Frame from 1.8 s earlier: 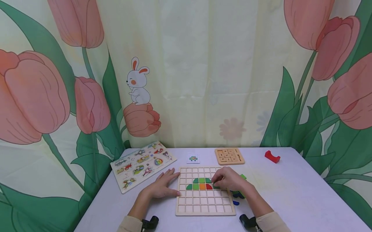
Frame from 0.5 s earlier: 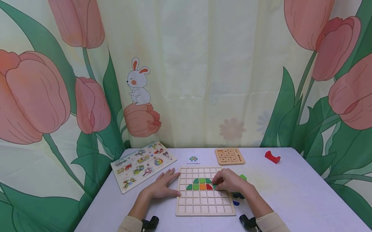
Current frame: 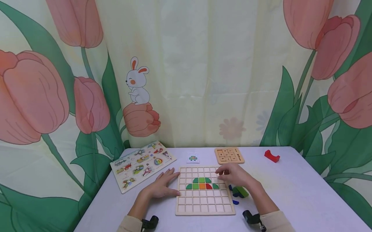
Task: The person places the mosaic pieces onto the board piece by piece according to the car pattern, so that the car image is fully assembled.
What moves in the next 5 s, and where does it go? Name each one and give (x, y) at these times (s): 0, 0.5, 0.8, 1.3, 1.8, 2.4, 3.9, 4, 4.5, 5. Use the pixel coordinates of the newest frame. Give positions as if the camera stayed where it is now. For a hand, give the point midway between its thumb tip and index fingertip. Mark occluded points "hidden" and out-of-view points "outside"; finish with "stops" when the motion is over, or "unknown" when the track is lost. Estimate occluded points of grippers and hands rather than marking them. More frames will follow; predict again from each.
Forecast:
dark green quarter-circle tile: hidden (244, 182) (244, 182) (244, 182) (243, 182) (244, 182) (228, 172) (225, 172) (213, 180) (202, 181)
right hand: (219, 177) (230, 172) (237, 176) (244, 182) (245, 184) (246, 184) (230, 172) (227, 172) (215, 179) (203, 182)

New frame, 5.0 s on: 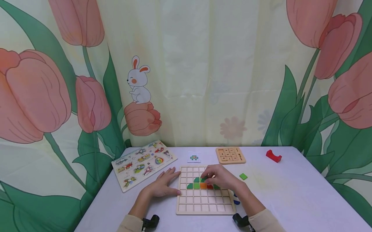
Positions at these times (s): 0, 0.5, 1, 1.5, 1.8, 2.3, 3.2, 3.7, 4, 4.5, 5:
dark green quarter-circle tile: (203, 180) (196, 184) (191, 187) (190, 191) stops
right hand: (204, 181) (197, 184) (192, 187) (190, 190) (190, 191) (189, 193) (192, 189) (208, 177) (218, 171) (228, 171) (236, 177)

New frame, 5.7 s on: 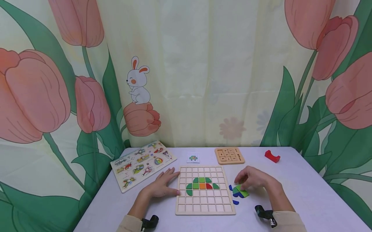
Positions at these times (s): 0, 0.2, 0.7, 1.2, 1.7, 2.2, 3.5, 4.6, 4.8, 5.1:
light green square tile: (239, 188) (239, 187) (239, 187) (239, 186) (235, 181) (227, 181) (198, 181) (196, 192) stops
right hand: (240, 188) (239, 188) (239, 188) (239, 187) (234, 181) (225, 180) (200, 182) (194, 191) stops

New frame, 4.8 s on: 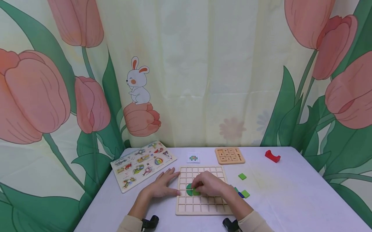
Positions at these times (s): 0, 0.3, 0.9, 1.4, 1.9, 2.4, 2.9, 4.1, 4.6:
light green square tile: (245, 193) (245, 193) (245, 193) (245, 193) (245, 193) (245, 193) (245, 193) (243, 189) (240, 185)
right hand: (195, 192) (195, 193) (196, 195) (196, 194) (212, 182) (231, 178) (240, 185) (244, 191) (240, 188)

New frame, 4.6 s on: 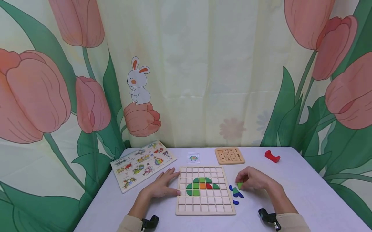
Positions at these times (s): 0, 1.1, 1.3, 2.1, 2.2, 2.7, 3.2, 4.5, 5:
light green square tile: (240, 185) (223, 174) (221, 176) (206, 183) (205, 185) (203, 191) stops
right hand: (240, 188) (225, 173) (222, 174) (207, 183) (206, 184) (204, 189) (205, 193) (204, 193) (212, 178)

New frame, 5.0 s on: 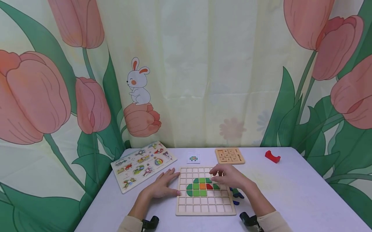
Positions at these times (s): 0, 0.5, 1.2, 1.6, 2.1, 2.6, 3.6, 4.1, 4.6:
light green square tile: (242, 177) (242, 177) (242, 177) (242, 177) (240, 177) (235, 175) (216, 179) (211, 188) (210, 192)
right hand: (213, 178) (227, 171) (242, 176) (243, 178) (241, 180) (236, 176) (217, 178) (212, 187) (210, 191)

